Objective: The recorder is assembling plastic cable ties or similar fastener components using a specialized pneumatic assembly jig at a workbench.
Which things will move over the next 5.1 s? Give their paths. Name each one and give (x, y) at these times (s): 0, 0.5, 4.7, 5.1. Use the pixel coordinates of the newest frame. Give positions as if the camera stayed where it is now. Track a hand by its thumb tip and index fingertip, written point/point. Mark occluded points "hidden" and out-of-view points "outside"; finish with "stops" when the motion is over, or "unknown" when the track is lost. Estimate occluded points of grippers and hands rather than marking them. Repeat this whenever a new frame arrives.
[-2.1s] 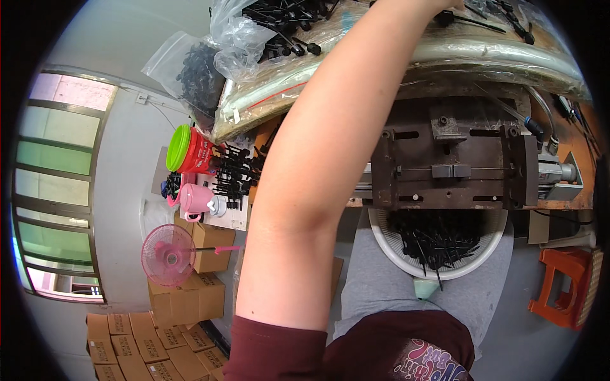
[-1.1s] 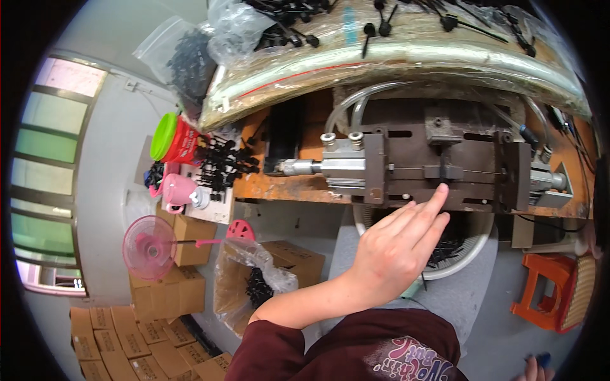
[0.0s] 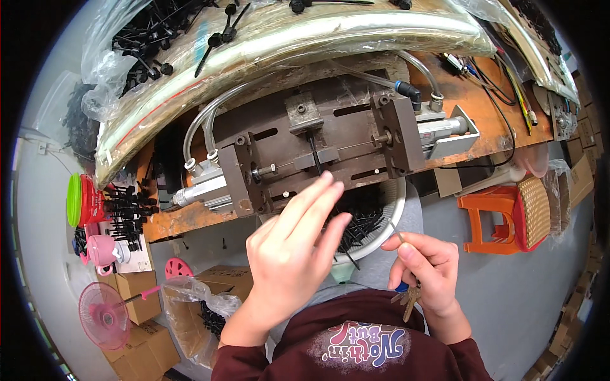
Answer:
bunch of keys with small metal tool: (408, 293) (391, 307) hidden hidden
left hand: (338, 225)/(337, 200) (370, 258)/(376, 243) (331, 210)/(328, 192) (331, 211)/(329, 190)
right hand: (400, 250)/(383, 241) (382, 276)/(372, 252) unknown

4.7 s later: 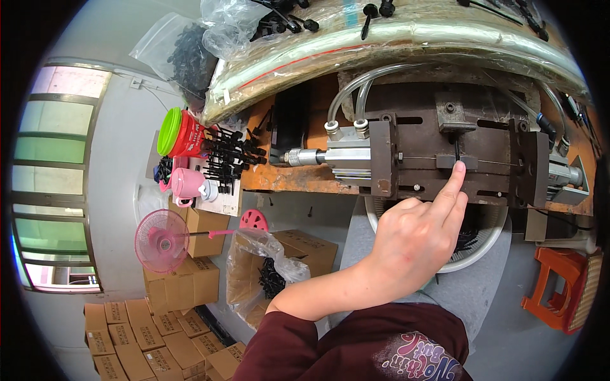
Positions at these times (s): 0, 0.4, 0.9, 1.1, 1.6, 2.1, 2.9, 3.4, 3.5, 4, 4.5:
bunch of keys with small metal tool: hidden hidden hidden hidden (497, 322) (472, 345) (460, 354) (489, 327) (504, 348) (451, 368) hidden
black plastic pin with round head: (457, 154) (462, 153) (461, 190) hidden hidden hidden hidden hidden hidden hidden hidden
left hand: (450, 217)/(455, 198) (450, 218)/(456, 197) (443, 264)/(457, 231) (437, 230)/(435, 180) (459, 284)/(480, 249) (474, 280)/(485, 270) (462, 293)/(462, 283) (469, 358)/(490, 360) (471, 355)/(491, 350) (448, 365)/(448, 355) (456, 378)/(456, 370)

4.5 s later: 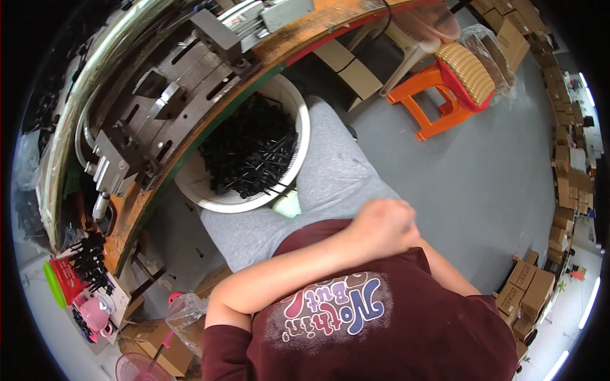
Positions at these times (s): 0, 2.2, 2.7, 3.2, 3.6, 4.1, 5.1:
black plastic pin with round head: hidden hidden (92, 36) (160, 59) (179, 125) (179, 132) (190, 145)
black plastic pin with round head: hidden hidden hidden (130, 51) (161, 63) (184, 81) (190, 83)
right hand: (386, 214)/(384, 204) (89, 61)/(90, 65) (94, 37)/(78, 44) (155, 72)/(124, 65) (183, 113)/(149, 104) (200, 127)/(171, 116) (164, 114)/(160, 136)

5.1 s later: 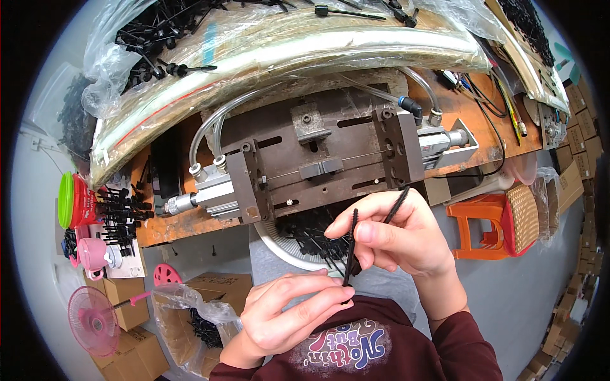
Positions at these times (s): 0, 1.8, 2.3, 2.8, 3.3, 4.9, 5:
black plastic pin with round head: (350, 252) (356, 255) (351, 251) (319, 160) (318, 157) hidden hidden
black plastic pin with round head: (391, 213) (394, 222) (392, 220) (387, 234) (382, 235) (321, 160) (320, 160)
black plastic pin with round head: (347, 13) (347, 13) (347, 13) (347, 13) (347, 13) (328, 90) (346, 130)
left hand: (342, 304)/(347, 287) (344, 305)/(342, 290) (340, 294)/(340, 277) (331, 220)/(327, 204) (335, 221)/(328, 203) (332, 220)/(329, 199) (335, 230)/(331, 203)
right hand: (354, 223)/(329, 228) (364, 217)/(354, 226) (361, 221)/(351, 220) (385, 234)/(377, 223) (372, 235)/(380, 237) (340, 138)/(344, 102) (355, 197)/(362, 165)

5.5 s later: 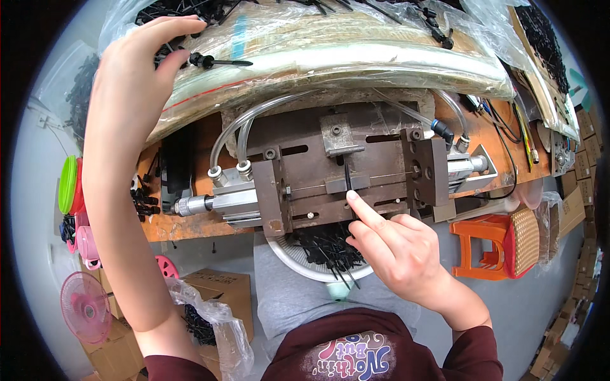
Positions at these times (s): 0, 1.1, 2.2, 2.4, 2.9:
black plastic pin with round head: (348, 183) (358, 193) hidden hidden hidden
black plastic pin with round head: (227, 62) (256, 123) (348, 174) (347, 174) (347, 180)
small bunch of black plastic pins: hidden hidden (355, 16) (373, 9) (391, 135)
left hand: (184, 49)/(195, 24) (255, 210)/(254, 160) (353, 236)/(355, 218) (352, 236)/(354, 218) (376, 250)/(362, 212)
right hand: (365, 238)/(364, 228) (305, 17)/outside (351, 28)/(336, 13) (369, 19)/(349, 1) (398, 164)/(386, 126)

